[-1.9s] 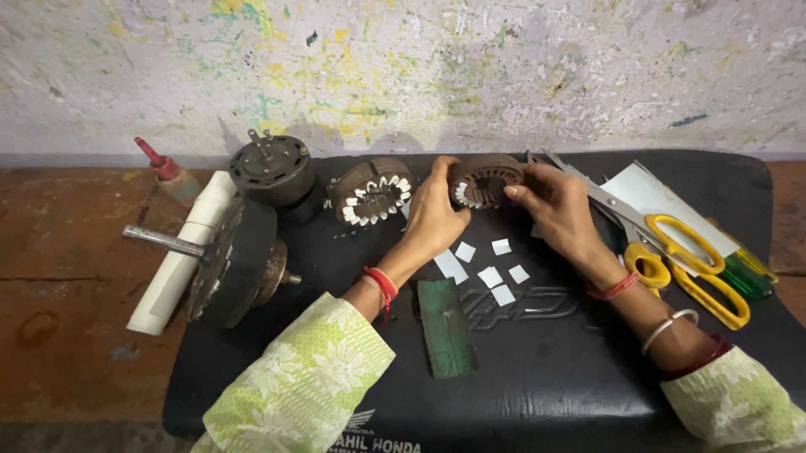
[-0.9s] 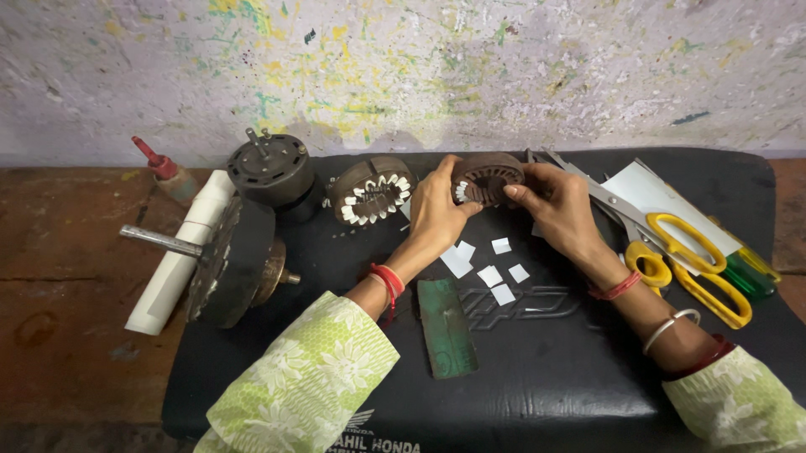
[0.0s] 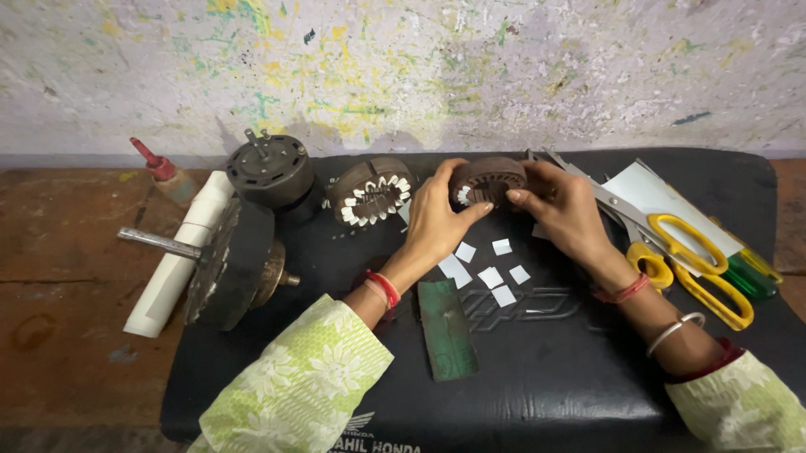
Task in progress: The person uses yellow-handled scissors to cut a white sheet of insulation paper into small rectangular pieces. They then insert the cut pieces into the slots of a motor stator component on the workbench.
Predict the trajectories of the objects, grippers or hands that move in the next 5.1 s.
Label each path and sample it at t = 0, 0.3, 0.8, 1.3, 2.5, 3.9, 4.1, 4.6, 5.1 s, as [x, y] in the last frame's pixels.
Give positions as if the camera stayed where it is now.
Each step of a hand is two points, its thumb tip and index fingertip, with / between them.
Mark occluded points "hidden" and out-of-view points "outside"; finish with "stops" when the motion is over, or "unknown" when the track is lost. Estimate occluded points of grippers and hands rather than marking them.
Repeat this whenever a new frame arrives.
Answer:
small white insulation paper piece: [501, 247] [501, 247] [501, 247] [501, 247] [494, 217] [490, 241] [491, 244] [491, 218] [491, 219]
left hand: [488, 205]/[464, 163] [470, 177]/[460, 165] [453, 172]/[453, 156] [469, 176]/[459, 134] [497, 241]/[486, 208] [466, 243]/[457, 238] [466, 250]/[455, 238] [481, 218]/[480, 218] [483, 216]/[486, 220]
right hand: [513, 194]/[514, 169] [515, 190]/[517, 174] [521, 193]/[534, 189] [504, 273]/[500, 237] [508, 215]/[502, 209] [502, 253]/[484, 231] [500, 253]/[490, 235] [499, 232]/[496, 206] [496, 236]/[495, 203]

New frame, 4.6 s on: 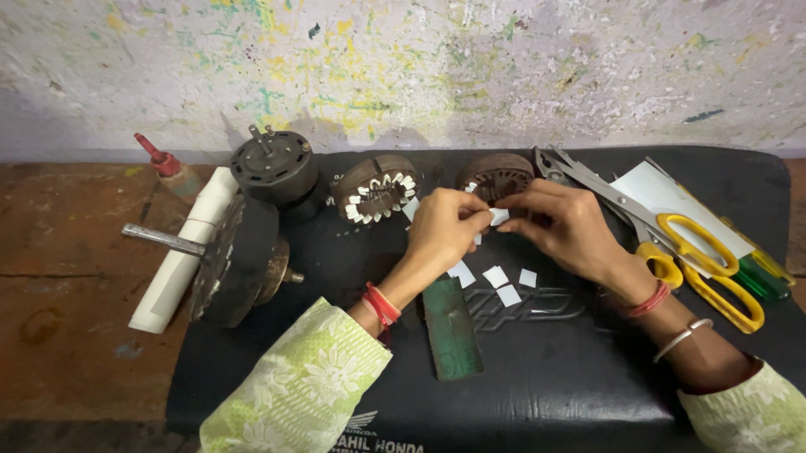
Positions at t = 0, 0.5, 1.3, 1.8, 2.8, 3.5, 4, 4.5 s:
left hand: [488, 217]/[488, 217] [491, 214]/[493, 218] [496, 218]/[498, 205] [494, 215]/[499, 210] [498, 213]/[500, 207] [493, 210]/[491, 202] [496, 206]/[495, 196] [472, 189]/[465, 139]
right hand: [507, 231]/[504, 205] [504, 235]/[503, 201] [514, 220]/[513, 209] [509, 220]/[508, 207] [512, 219]/[512, 209] [505, 227]/[508, 200] [513, 217]/[511, 207] [513, 215]/[517, 204]

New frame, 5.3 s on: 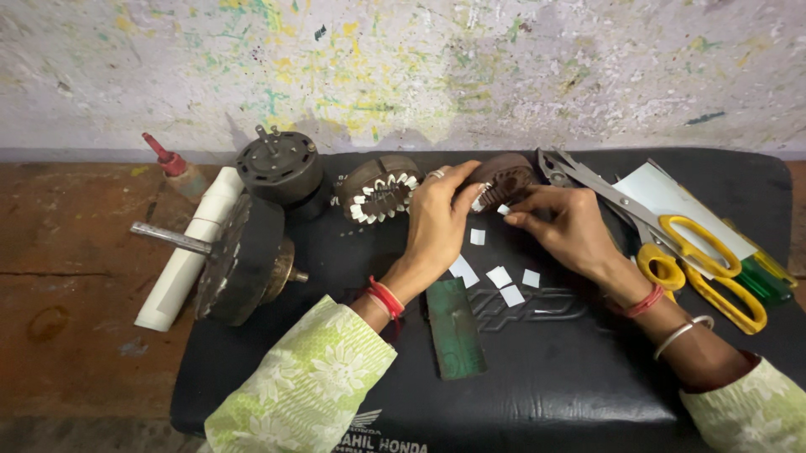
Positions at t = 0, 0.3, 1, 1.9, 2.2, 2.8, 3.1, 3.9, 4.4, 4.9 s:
small white insulation paper piece: [504, 209] [506, 205] [488, 209] stops
left hand: [478, 186]/[473, 165] [491, 186]/[481, 167] [487, 181]/[481, 175] stops
right hand: [514, 221]/[514, 210] [519, 216]/[517, 204] [496, 214]/[503, 206] [496, 211]/[507, 212] [495, 209]/[505, 208] [492, 224]/[502, 211] [489, 222]/[498, 212] [492, 214]/[504, 204] stops

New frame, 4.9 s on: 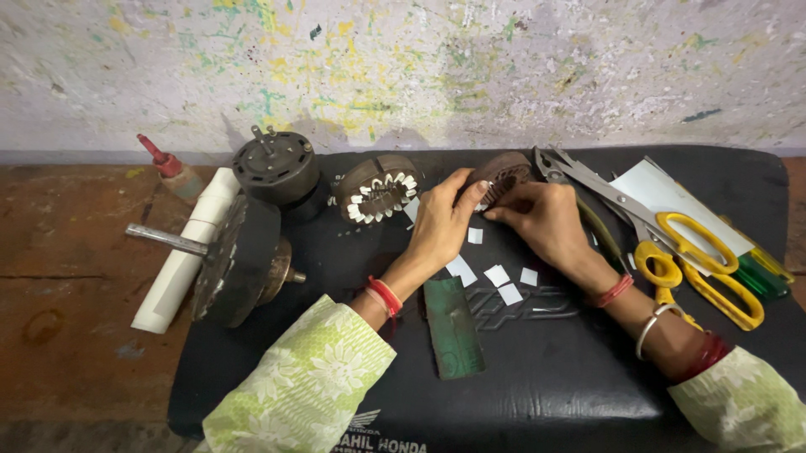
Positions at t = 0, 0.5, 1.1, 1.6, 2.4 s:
left hand: [485, 182]/[480, 173] [485, 181]/[481, 177] [487, 182]/[479, 176] [488, 182]/[481, 175] [482, 184]/[472, 150]
right hand: [490, 215]/[501, 203] [491, 210]/[504, 202] [492, 210]/[499, 205] [492, 209]/[497, 206] [495, 244]/[483, 224]

